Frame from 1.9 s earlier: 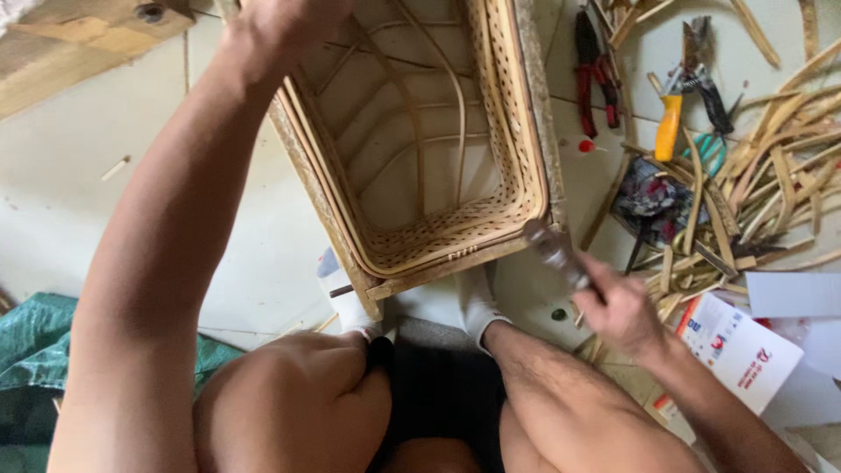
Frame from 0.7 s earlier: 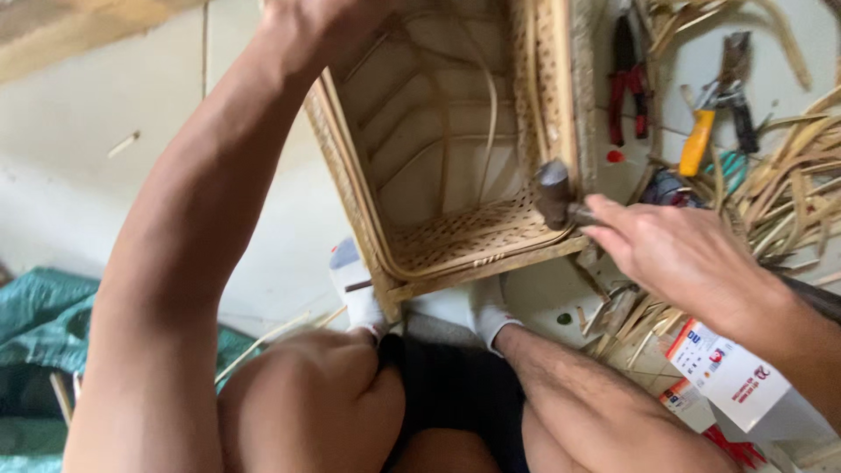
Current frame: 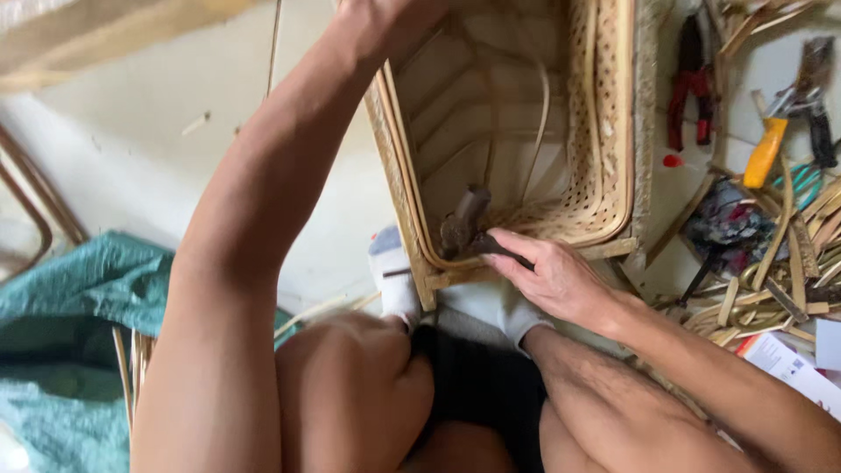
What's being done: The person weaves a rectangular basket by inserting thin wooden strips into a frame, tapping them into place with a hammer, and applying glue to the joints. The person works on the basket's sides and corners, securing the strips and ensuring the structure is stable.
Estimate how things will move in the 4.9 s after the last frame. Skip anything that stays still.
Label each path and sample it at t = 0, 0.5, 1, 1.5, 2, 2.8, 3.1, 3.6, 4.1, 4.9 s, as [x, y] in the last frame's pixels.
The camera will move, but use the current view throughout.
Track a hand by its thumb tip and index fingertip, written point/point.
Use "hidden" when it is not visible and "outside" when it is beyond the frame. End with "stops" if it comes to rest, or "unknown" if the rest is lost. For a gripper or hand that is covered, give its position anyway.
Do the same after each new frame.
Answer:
woven basket in wooden frame: hidden [485, 97] [493, 93] [490, 91] [498, 90] [494, 88] [501, 82] [514, 88] [516, 87] [512, 97]
hammer: [506, 250] [718, 298] [658, 291] [666, 287] stops
right hand: [492, 258]/[485, 230] [704, 288]/[702, 290] [644, 281]/[661, 285] [600, 18]/[570, 29] outside [386, 96]/[376, 64] [388, 96]/[376, 84] [394, 111]/[393, 106] [405, 110]/[403, 104] [627, 58]/[587, 39]

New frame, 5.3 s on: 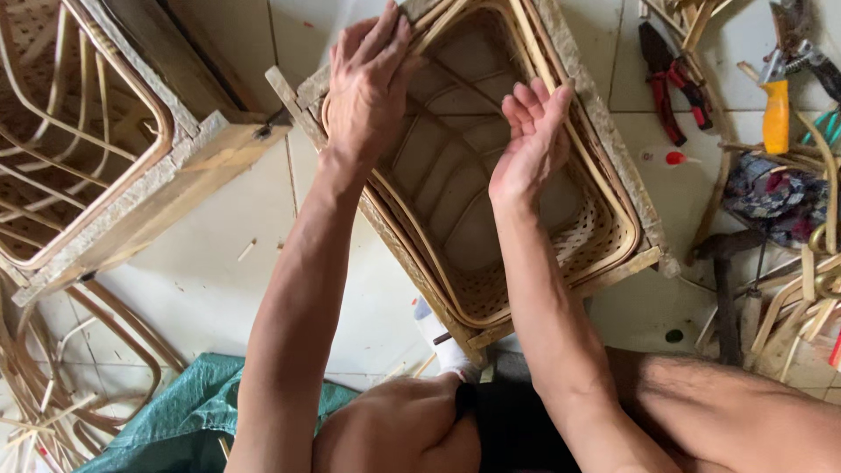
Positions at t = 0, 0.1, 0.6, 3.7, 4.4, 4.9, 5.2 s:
bent wooden strip: hidden hidden hidden [632, 137] [567, 135] [600, 144] [601, 148]
left hand: [416, 62]/[404, 18] [414, 60]/[404, 21] [405, 46]/[402, 21] [407, 52]/[406, 51] [397, 58]/[422, 13] [400, 58]/[432, 26] [411, 88]/[403, 34]
right hand: [566, 96]/[535, 82] [565, 95]/[536, 81] [563, 93]/[533, 74] [526, 7]/[531, 35] [440, 58]/[432, 32] [449, 66]/[440, 44] [449, 76]/[455, 40]

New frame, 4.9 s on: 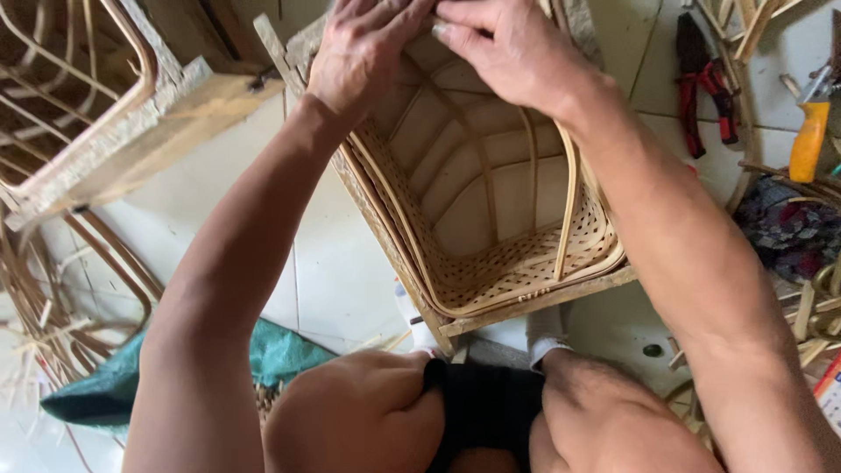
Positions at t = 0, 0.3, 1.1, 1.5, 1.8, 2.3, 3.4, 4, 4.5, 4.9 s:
woven basket in wooden frame: [460, 145] [457, 140] [471, 146] [470, 144] [467, 138] [446, 179] [441, 181] [436, 176] [454, 155] [450, 164]
hammer: [754, 295] [754, 295] [754, 295] [754, 295] [754, 295] hidden [765, 230] [352, 91] [277, 159] [414, 223]
bent wooden strip: [565, 131] [552, 128] [543, 109] [458, 83] stops
left hand: [393, 25]/outside [403, 59]/outside [533, 120]/[504, 85] [460, 41]/outside [406, 40]/[358, 31] [327, 143]/[294, 154] [305, 149]/[286, 152] [303, 173]/[274, 154] [301, 183]/[282, 177] [321, 188]/[289, 181]
right hand: [440, 39]/[435, 14] [442, 50]/[454, 12] [587, 172]/[591, 139] [599, 246]/[656, 173] [645, 264]/[658, 237] [658, 201]/[672, 171] [737, 218]/[724, 201] [322, 55]/[339, 70] [267, 166]/[257, 129] [408, 214]/[410, 205]

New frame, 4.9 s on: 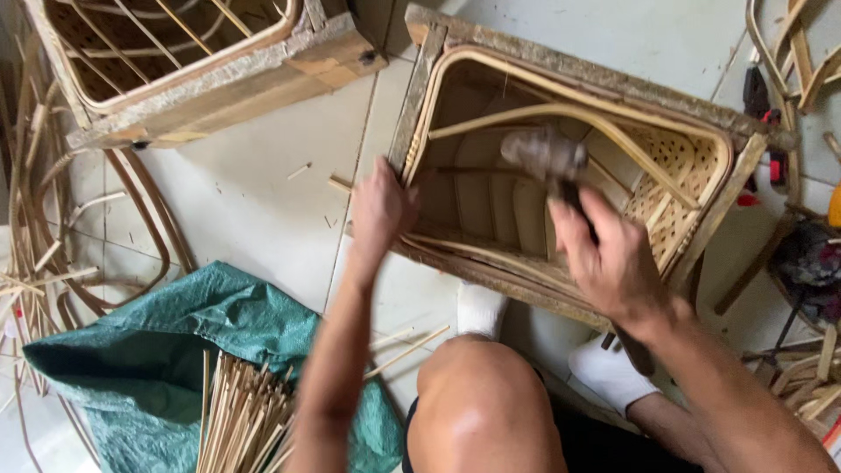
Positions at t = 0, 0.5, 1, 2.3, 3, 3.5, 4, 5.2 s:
woven basket in wooden frame: [559, 177] [583, 175] [563, 173] [573, 174] [499, 161] [467, 147] [465, 152] [446, 158]
hammer: [585, 223] [448, 251] [729, 344] [492, 179] [814, 381] [711, 336] [689, 331] [689, 331]
dark-bladed knife: [786, 328] [786, 328] [786, 328] [786, 328] [786, 328] [786, 328] [816, 366] outside
left hand: [424, 175]/[394, 162] [453, 139]/[425, 130] [514, 263]/[546, 222] [422, 188]/[395, 157] [404, 164]/[384, 167] [370, 155]/[354, 164] [375, 152]/[361, 161] [362, 134]/[345, 152]
right hand: [557, 215]/[551, 207] [426, 247]/[420, 206] [708, 330]/[699, 324] [457, 178]/[455, 138] [791, 350]/[814, 328] [697, 330]/[719, 319] [787, 369]/[782, 363] outside

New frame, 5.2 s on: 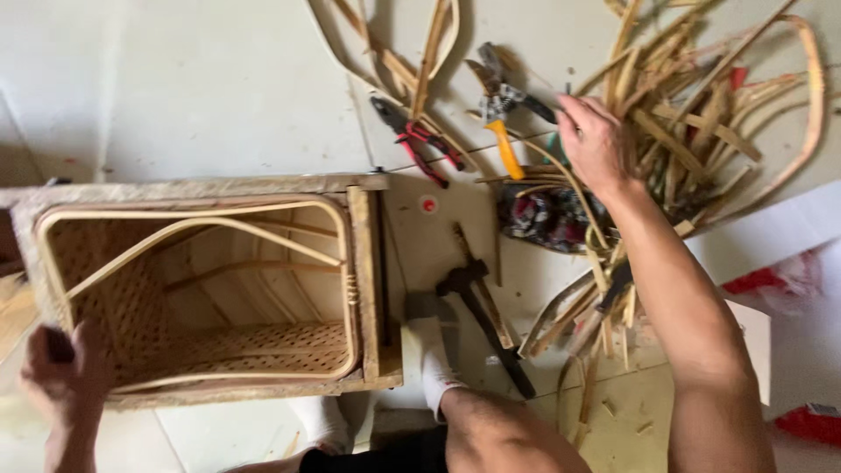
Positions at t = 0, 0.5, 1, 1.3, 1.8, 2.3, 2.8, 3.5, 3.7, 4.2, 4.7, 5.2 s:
woven basket in wooden frame: [204, 292] [221, 288] [232, 284] [232, 268] [198, 270] [206, 275] [197, 284] [210, 282] [216, 279] [242, 269] [223, 254] [233, 256]
bent wooden strip: hidden hidden [491, 73] [561, 104] [246, 221] [253, 228] [263, 228] [287, 234] [271, 246] [234, 194] stops
left hand: [81, 337]/[71, 363] [93, 331]/[83, 349] [94, 322]/[84, 341] [104, 317]/[66, 309] [89, 330]/[48, 320] [88, 329]/[47, 316] [71, 337]/[17, 326] [75, 336]/[54, 308] [89, 328]/[56, 304] [115, 324]/[84, 312] [118, 342]/[114, 343] [120, 331]/[92, 319]
right hand: [563, 118]/[562, 101] [456, 56]/[458, 60] [466, 125]/[467, 121] [371, 179]/[362, 167] [20, 307]/outside [36, 298]/[16, 286] [38, 329]/[25, 309] [125, 301]/[124, 287] [211, 348]/[112, 264] [455, 282]/[451, 236] [393, 285]/[398, 247] [532, 126]/[522, 115]

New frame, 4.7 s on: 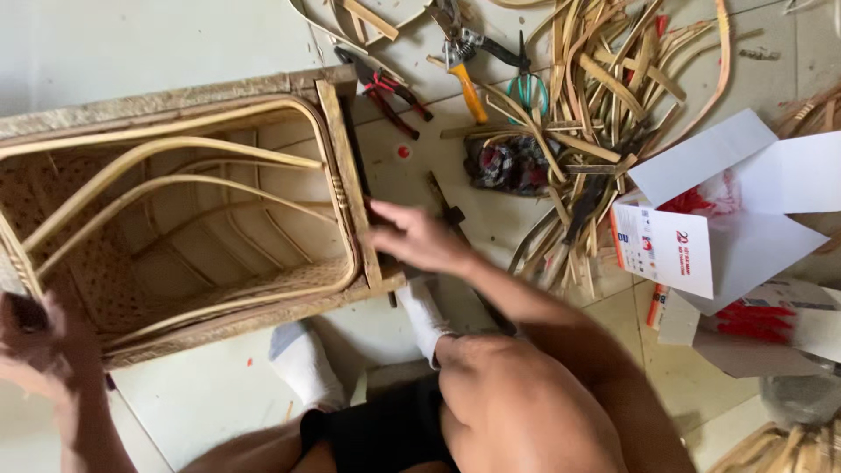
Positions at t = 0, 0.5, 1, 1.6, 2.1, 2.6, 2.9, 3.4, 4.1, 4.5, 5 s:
woven basket in wooden frame: [177, 223] [192, 221] [181, 212] [155, 218] [157, 216] [108, 228] [122, 220] [117, 235] [160, 235] [149, 240] [160, 234]
hammer: [473, 260] [473, 260] [473, 260] [473, 260] [473, 260] [473, 260] [473, 260] [473, 260] [462, 271] [504, 275] [363, 267]
bent wooden strip: hidden [500, 82] [611, 136] [120, 204] [130, 228] [164, 242] [171, 226] stops
left hand: [55, 323]/[50, 325] [60, 307]/[24, 295] [45, 308]/outside [21, 314]/outside [24, 313]/outside outside outside [80, 319]/[14, 302] [280, 337]/[270, 288] [281, 334]/[257, 294] [288, 331]/[263, 296]
right hand: [369, 239]/[371, 204] [489, 92]/[480, 82] [523, 116]/[517, 107] outside outside [9, 312]/outside [12, 307]/outside [419, 227]/[414, 209] [442, 266]/[459, 250] [477, 281]/[482, 264] [314, 306]/[306, 267]

